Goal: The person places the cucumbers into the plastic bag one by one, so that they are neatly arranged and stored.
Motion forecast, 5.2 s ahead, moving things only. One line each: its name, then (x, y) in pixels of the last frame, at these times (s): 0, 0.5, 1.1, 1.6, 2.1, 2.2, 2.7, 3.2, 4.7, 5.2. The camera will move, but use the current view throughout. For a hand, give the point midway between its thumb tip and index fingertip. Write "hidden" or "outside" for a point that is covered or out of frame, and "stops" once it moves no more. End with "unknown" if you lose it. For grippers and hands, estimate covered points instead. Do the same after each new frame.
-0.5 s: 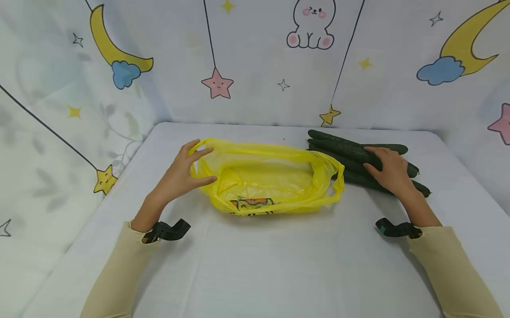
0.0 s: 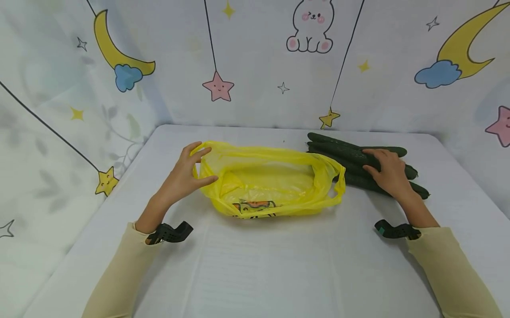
dark green cucumber: (363, 157) (362, 157) (360, 154) (355, 150) (346, 145) (343, 144) (324, 146) (302, 147) (257, 168) (259, 177)
right hand: (368, 158) (366, 158) (365, 154) (362, 149) (355, 148) (352, 148) (337, 151) (319, 153) (275, 172) (276, 180)

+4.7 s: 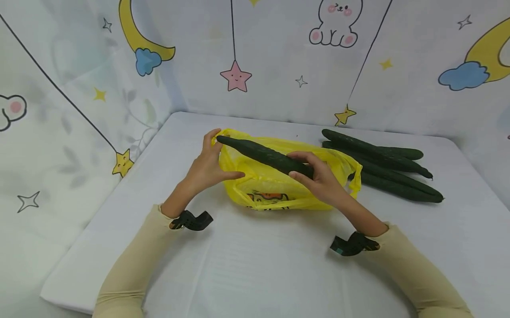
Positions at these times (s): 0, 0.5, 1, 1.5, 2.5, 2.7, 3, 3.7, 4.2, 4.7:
dark green cucumber: (275, 160) (276, 169) (280, 171) (281, 172) (280, 184) stops
left hand: (237, 158) (230, 154) (226, 153) (226, 153) (229, 154) (232, 160) (234, 166) (231, 161) stops
right hand: (292, 165) (292, 173) (293, 174) (292, 176) (285, 186) (285, 186) (286, 186) (298, 185) (312, 177) (335, 162)

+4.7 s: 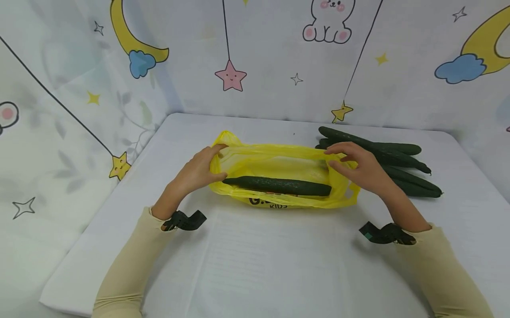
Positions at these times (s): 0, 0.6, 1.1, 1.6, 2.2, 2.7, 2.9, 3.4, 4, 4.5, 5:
curved dark green cucumber: (384, 170) (384, 170) (384, 170) (384, 170) (376, 164) (376, 162) (376, 161) (376, 156) (376, 149) (370, 147) (359, 147)
right hand: (330, 160) (357, 150) (364, 155) (367, 160) (367, 161) (368, 160) (368, 159) (369, 155) (372, 147) (366, 144) (357, 146)

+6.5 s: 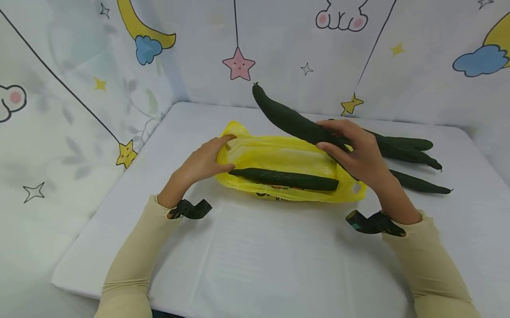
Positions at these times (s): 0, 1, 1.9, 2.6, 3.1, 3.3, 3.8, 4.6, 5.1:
curved dark green cucumber: (312, 132) (286, 150) (285, 163) (284, 164) stops
right hand: (322, 136) (295, 154) (285, 165) (279, 165) (282, 165) (285, 167) (294, 168) (310, 172) (329, 167)

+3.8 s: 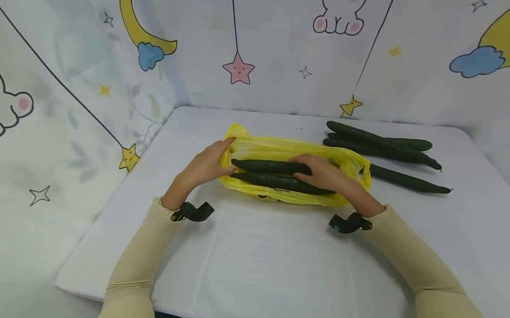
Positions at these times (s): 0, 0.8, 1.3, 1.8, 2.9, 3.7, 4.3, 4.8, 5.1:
dark green cucumber: (389, 176) (389, 176) (389, 176) (389, 176) (389, 176) (387, 170) (388, 162) (391, 153) (392, 150)
right hand: (294, 170) (310, 173) (328, 168) (348, 158) (371, 166) (375, 168) (380, 161) (383, 153) (383, 148)

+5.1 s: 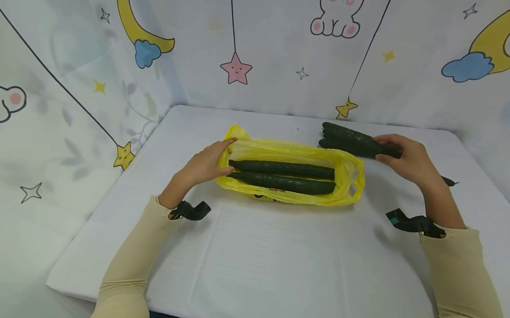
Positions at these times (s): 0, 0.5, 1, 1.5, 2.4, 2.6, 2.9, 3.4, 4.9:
dark green cucumber: (386, 150) (376, 151) (353, 159) (327, 164) (306, 163) (302, 162) (295, 161) (287, 158) (283, 155)
right hand: (378, 149) (369, 150) (344, 159) (317, 162) (292, 160) (287, 161) (279, 160) (274, 158) (274, 154)

